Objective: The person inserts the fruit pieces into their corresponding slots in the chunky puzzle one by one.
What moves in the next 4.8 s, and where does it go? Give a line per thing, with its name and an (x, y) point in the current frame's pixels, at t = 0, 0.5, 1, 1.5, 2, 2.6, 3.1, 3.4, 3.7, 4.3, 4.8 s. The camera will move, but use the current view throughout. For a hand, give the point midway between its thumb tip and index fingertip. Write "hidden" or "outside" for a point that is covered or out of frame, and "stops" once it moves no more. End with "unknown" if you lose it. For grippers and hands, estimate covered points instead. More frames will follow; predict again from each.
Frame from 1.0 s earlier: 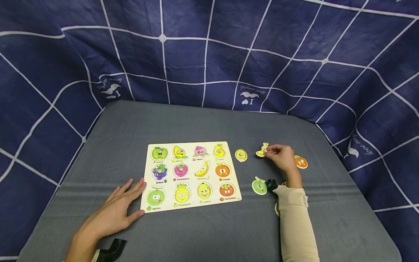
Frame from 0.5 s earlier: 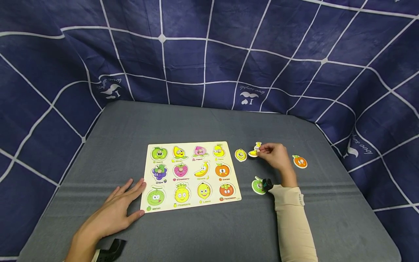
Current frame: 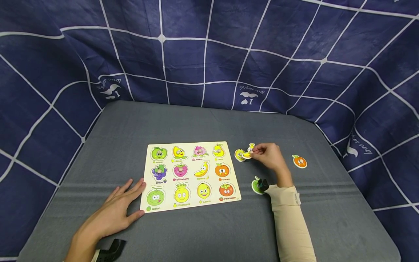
yellow banana puzzle piece: (249, 152) (241, 154) (234, 156) (228, 158) (223, 160) (215, 163) (208, 166) (205, 168) (203, 169) stops
right hand: (251, 155) (243, 156) (234, 159) (229, 161) (224, 164) (216, 166) (208, 169) (206, 171) (203, 172) stops

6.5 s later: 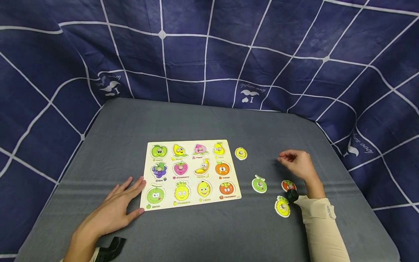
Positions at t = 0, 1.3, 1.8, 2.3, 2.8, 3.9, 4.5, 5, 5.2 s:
orange fruit puzzle piece: hidden (301, 160) (300, 161) (300, 160) (300, 160) (293, 160) (286, 161) (274, 161) (270, 161)
right hand: (279, 160) (308, 163) (305, 163) (303, 162) (303, 162) (297, 163) (289, 163) (278, 164) (273, 164)

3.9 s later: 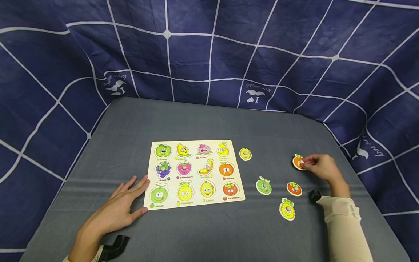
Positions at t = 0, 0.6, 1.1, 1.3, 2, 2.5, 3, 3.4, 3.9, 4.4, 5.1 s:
orange fruit puzzle piece: (299, 162) (291, 162) (279, 163) (274, 163) (260, 165) (251, 166) (240, 168) (231, 170) (226, 169) stops
right hand: (303, 165) (295, 165) (283, 165) (278, 166) (262, 168) (253, 169) (241, 172) (231, 173) (226, 173) (225, 172) (235, 162)

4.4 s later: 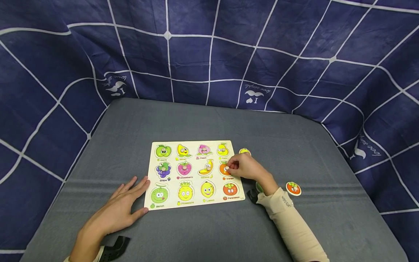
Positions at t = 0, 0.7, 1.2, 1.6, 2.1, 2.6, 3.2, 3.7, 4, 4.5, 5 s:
green melon puzzle piece: (259, 187) (259, 187) (259, 187) (259, 187) (259, 187) (259, 187) (263, 186) (263, 185) (263, 185) (261, 184) (250, 186)
right hand: (225, 172) (235, 162) (247, 154) (251, 153) (264, 167) (267, 184) (265, 190) (265, 190) (265, 189) (262, 188) (250, 189)

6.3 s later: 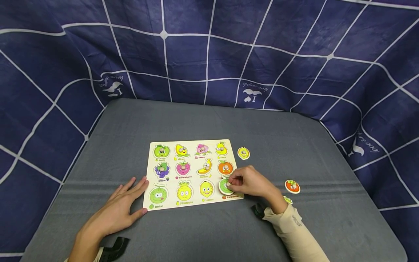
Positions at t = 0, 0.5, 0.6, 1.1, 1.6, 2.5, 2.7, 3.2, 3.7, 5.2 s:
green melon puzzle piece: (227, 186) (220, 186) (219, 186) (212, 185) (206, 187) (189, 188) (185, 189) (176, 191) (166, 194) (158, 194)
right hand: (228, 190) (221, 189) (220, 189) (213, 188) (206, 188) (189, 190) (185, 191) (175, 193) (165, 196) (156, 198)

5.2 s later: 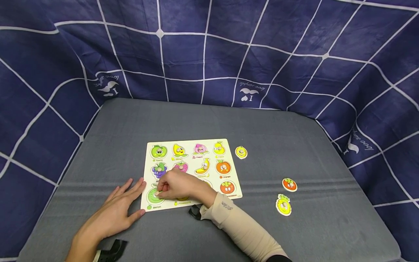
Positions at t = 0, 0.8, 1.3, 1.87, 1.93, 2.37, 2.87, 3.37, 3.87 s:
right hand: (154, 198) (172, 195) (192, 194) (222, 194) (224, 193) (239, 193) (255, 195) (272, 199) (282, 207)

